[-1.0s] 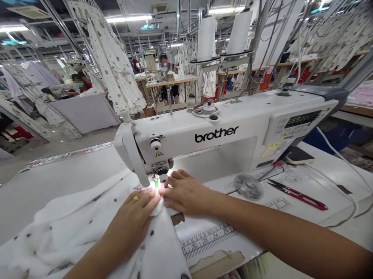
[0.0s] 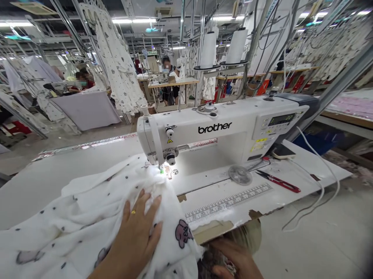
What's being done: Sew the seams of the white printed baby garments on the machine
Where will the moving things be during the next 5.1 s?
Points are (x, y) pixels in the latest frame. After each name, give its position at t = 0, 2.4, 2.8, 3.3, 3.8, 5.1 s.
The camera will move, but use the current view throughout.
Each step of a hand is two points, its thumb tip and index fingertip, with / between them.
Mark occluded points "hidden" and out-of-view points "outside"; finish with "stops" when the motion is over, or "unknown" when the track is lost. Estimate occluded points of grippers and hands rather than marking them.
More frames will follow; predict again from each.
large white printed baby garment: (99, 217) (89, 226) (95, 216) (105, 197) (105, 190) (104, 188)
left hand: (154, 221)/(160, 199) outside/(156, 266) (148, 184)/(144, 195) (151, 191)/(168, 185) (147, 180)/(164, 179) (148, 177)/(157, 179)
right hand: (208, 270)/(200, 249) (167, 270)/(163, 261) (184, 262)/(181, 263) (185, 244)/(179, 247) (181, 228)/(180, 227) (171, 199)/(175, 205)

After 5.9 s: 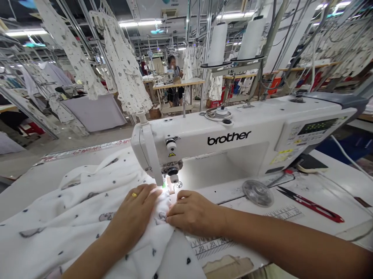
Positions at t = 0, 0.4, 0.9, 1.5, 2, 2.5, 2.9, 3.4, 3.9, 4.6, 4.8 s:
large white printed baby garment: (90, 215) (85, 210) (87, 216) (83, 217) (96, 212) (103, 208) (101, 211) (90, 205) (99, 200) (94, 201) (94, 201)
left hand: (149, 203)/(160, 198) (150, 193)/(162, 189) (166, 217)/(168, 204) (151, 197)/(148, 212) (164, 208)/(163, 205) (159, 209)/(164, 202) (153, 216)/(172, 206) (149, 205)/(167, 195) (149, 203)/(169, 195) (150, 197)/(165, 189) (151, 199)/(162, 193)
right hand: (171, 218)/(171, 223) (170, 204)/(170, 211) (174, 201)/(170, 199) (167, 201)/(169, 205) (177, 208)/(173, 210) (177, 207)/(176, 209) (177, 208)/(182, 210) (171, 202)/(171, 197) (173, 197)/(174, 197) (172, 203)/(172, 199) (175, 226)/(169, 222)

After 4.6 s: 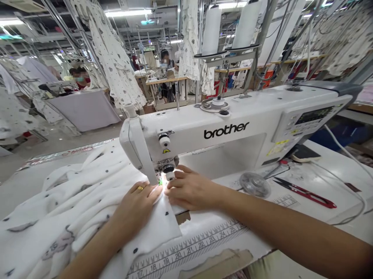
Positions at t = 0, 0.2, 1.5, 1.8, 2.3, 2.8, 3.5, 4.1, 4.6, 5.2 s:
large white printed baby garment: (85, 205) (84, 205) (80, 205) (77, 205) (78, 207) (84, 205) (84, 206) (70, 207) (73, 206) (67, 206)
left hand: (147, 197)/(162, 187) (148, 199)/(159, 191) (152, 205)/(163, 201) (149, 206)/(162, 203) (155, 204)/(161, 207) (161, 210)/(165, 215) (164, 213)/(173, 205) (156, 202)/(167, 191) (152, 199)/(161, 187) (153, 194)/(162, 184)
right hand: (170, 201)/(169, 197) (173, 225)/(168, 221) (174, 239)/(178, 229) (175, 231)/(171, 226) (175, 210)/(170, 210) (176, 218)/(173, 217) (176, 209)/(174, 207) (169, 201)/(167, 197) (168, 204)/(167, 192) (168, 194)/(167, 187)

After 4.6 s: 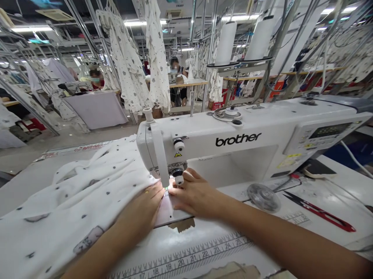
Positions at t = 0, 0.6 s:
right hand: (173, 208)/(173, 195) (174, 197)/(172, 191)

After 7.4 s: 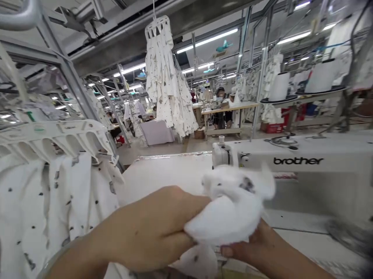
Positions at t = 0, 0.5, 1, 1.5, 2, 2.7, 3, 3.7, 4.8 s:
small white printed garment piece: (227, 209) (203, 191) (183, 201) (180, 193) (192, 202) (198, 189) (198, 187) (197, 189) (195, 189)
right hand: (219, 241)/(211, 202) (253, 235)/(242, 234) unknown

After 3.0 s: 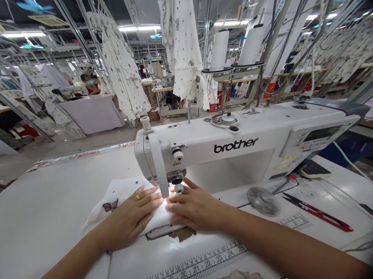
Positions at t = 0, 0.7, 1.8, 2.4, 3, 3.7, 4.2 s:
small white printed garment piece: (125, 200) (122, 205) (119, 207) (123, 199) (118, 193) (88, 196) (82, 221)
left hand: (149, 214)/(166, 198) (151, 214)/(170, 206) (160, 204)/(164, 205) (154, 210)/(170, 206) (151, 196)/(166, 194) (128, 174)/(132, 173) (158, 209)/(150, 214)
right hand: (171, 222)/(170, 212) (173, 224)/(175, 214) (170, 199)/(173, 204) (175, 222)/(172, 210) (173, 214)/(171, 201) (174, 207)/(172, 200) (174, 235)/(164, 229)

